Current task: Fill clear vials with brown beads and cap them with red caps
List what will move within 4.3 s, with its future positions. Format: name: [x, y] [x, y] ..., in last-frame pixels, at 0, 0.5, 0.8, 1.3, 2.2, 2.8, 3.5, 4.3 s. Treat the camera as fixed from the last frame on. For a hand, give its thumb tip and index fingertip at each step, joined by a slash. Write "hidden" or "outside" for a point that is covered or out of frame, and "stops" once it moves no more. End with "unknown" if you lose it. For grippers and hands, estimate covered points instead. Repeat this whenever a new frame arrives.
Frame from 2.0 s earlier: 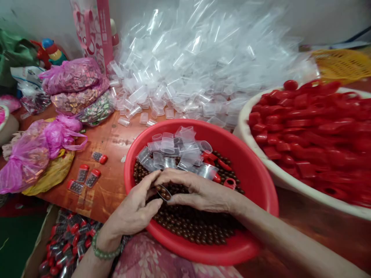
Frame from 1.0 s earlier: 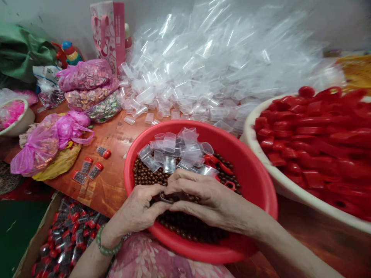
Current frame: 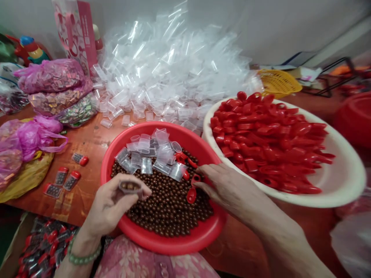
clear vial: [130, 188] [138, 183] [135, 185] [137, 186] [138, 188] [136, 189] [131, 186] [130, 183]
red cap: [192, 192] [192, 199] [188, 183] [155, 177] [140, 180] [142, 177] [131, 179] [139, 176]
left hand: [139, 194]/[143, 188] [150, 189]/[149, 177] [146, 193]/[147, 179] [147, 196]/[150, 188] [149, 197]/[149, 192] [148, 199]/[149, 189] [139, 186]/[144, 189] [138, 176]/[139, 186]
right hand: [196, 179]/[199, 182] [186, 182]/[192, 182] [189, 182]/[190, 184] [161, 181]/[154, 173] [151, 185]/[142, 184] [152, 180]/[143, 177] [134, 196]/[131, 180] [149, 175]/[150, 166]

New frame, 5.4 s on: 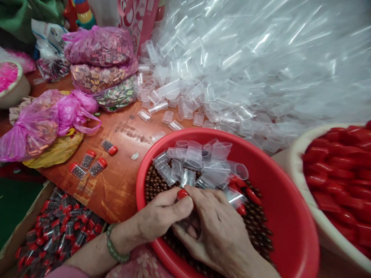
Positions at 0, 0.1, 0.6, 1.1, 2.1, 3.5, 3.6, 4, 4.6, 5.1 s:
clear vial: [187, 216] [186, 218] [99, 173] [105, 154] stops
red cap: [183, 195] [188, 204] [102, 165] [98, 150] stops
clear vial: [188, 178] [188, 178] [182, 180] [180, 184] [179, 201] [186, 200] [188, 203] [185, 203] [185, 208] [174, 191]
left hand: [197, 198]/[205, 210] [192, 190]/[209, 212] [101, 164]/[107, 161] [136, 181]/[140, 165] [158, 201]/[171, 181] [199, 215]/[205, 207] [200, 215]/[203, 207] [202, 219]/[200, 210] [201, 225]/[202, 219] [196, 200]/[195, 195]
right hand: [180, 213]/[178, 188] [177, 214]/[177, 191] [170, 182]/[172, 175] [173, 188]/[167, 171] [175, 210]/[166, 194] [210, 199]/[191, 190] [204, 197]/[188, 192] [222, 210]/[208, 201] [194, 221]/[213, 227] [242, 206]/[240, 192]

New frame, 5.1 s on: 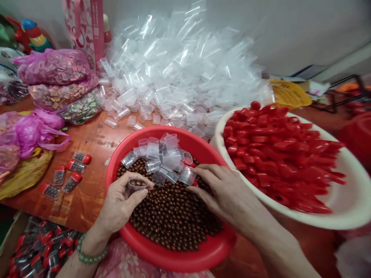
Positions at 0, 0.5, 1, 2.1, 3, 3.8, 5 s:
clear vial: [137, 186] [136, 185] [139, 189] [132, 189] [141, 204] [138, 197] [142, 201]
red cap: [195, 183] [195, 183] [195, 179] [155, 193] [153, 198] [158, 197] [140, 197]
left hand: [149, 189]/[149, 185] [149, 186]/[145, 180] [152, 193]/[150, 186] [152, 193]/[148, 180] [162, 208]/[159, 205] [158, 204]/[157, 199] [161, 213]/[155, 215]
right hand: [190, 185]/[188, 174] [205, 175]/[202, 167] [196, 186]/[196, 183] [156, 204]/[156, 192] [156, 202]/[152, 196] [164, 200]/[158, 190] [146, 201]/[135, 200]

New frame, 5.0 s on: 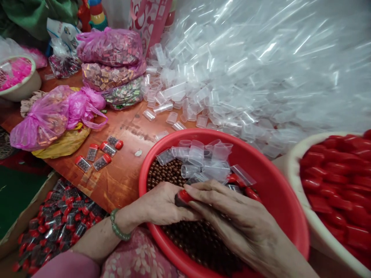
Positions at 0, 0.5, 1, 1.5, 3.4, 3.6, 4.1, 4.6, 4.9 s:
clear vial: [180, 200] [179, 189] [180, 203] [170, 204] [156, 211] [126, 173] [102, 154] stops
red cap: [185, 196] [183, 184] [184, 189] hidden [156, 198] [129, 166] [105, 146] stops
clear vial: hidden hidden hidden hidden hidden hidden hidden [205, 182] [175, 181]
clear vial: hidden hidden hidden hidden hidden hidden hidden [240, 175] [226, 202]
left hand: [207, 221]/[193, 219] [217, 212]/[195, 209] [175, 163]/[202, 201] [172, 176]/[182, 186] unknown
right hand: [194, 202]/[184, 197] [172, 203]/[179, 175] [178, 204]/[179, 175] [167, 209]/[165, 182] [171, 208]/[157, 190] [202, 173]/[183, 159] [201, 158]/[192, 150] [240, 178]/[226, 162] [229, 206]/[218, 199]

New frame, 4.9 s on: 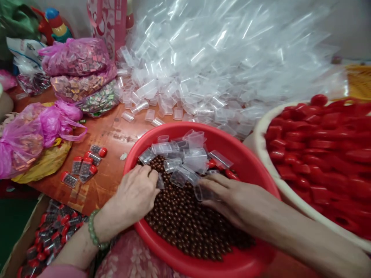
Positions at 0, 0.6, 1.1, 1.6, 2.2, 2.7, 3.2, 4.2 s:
clear vial: [158, 181] [169, 190] [182, 199] [178, 195] [178, 187] [172, 190] [167, 180] [167, 181]
clear vial: [207, 192] [204, 198] [201, 202] [197, 203] [192, 205] stops
red cap: [231, 175] [231, 175] [231, 175] [231, 175] hidden hidden hidden [206, 175]
left hand: [157, 188]/[156, 182] [162, 200]/[164, 204] [188, 214]/[198, 199] [185, 211]/[192, 193] [186, 194]/[191, 182] [178, 193]/[184, 185] [177, 186]/[182, 179] [175, 186]/[181, 180]
right hand: [210, 195]/[200, 191] [203, 204]/[192, 206] [199, 205]/[195, 204] [200, 211]/[191, 205] [210, 184]/[204, 189] [216, 172]/[211, 174] [218, 171]/[207, 172] [215, 179]/[215, 178]

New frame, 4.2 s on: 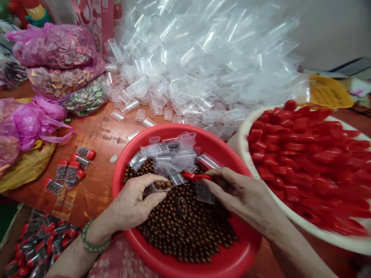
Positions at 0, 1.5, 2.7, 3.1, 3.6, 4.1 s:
clear vial: [159, 187] [145, 182] [153, 197] [150, 198] [148, 201] [153, 200]
red cap: [195, 177] [166, 191] [168, 184] [174, 185] [170, 178] [180, 173]
left hand: [167, 193]/[173, 185] [167, 194]/[161, 186] [170, 209]/[168, 207] [168, 215]/[164, 193] [158, 212]/[166, 198] [169, 226]/[171, 188]
right hand: [204, 182]/[204, 181] [172, 196]/[167, 194] [170, 188]/[165, 186] [179, 191]/[171, 189] [171, 183]/[167, 173] [181, 177]/[178, 168]

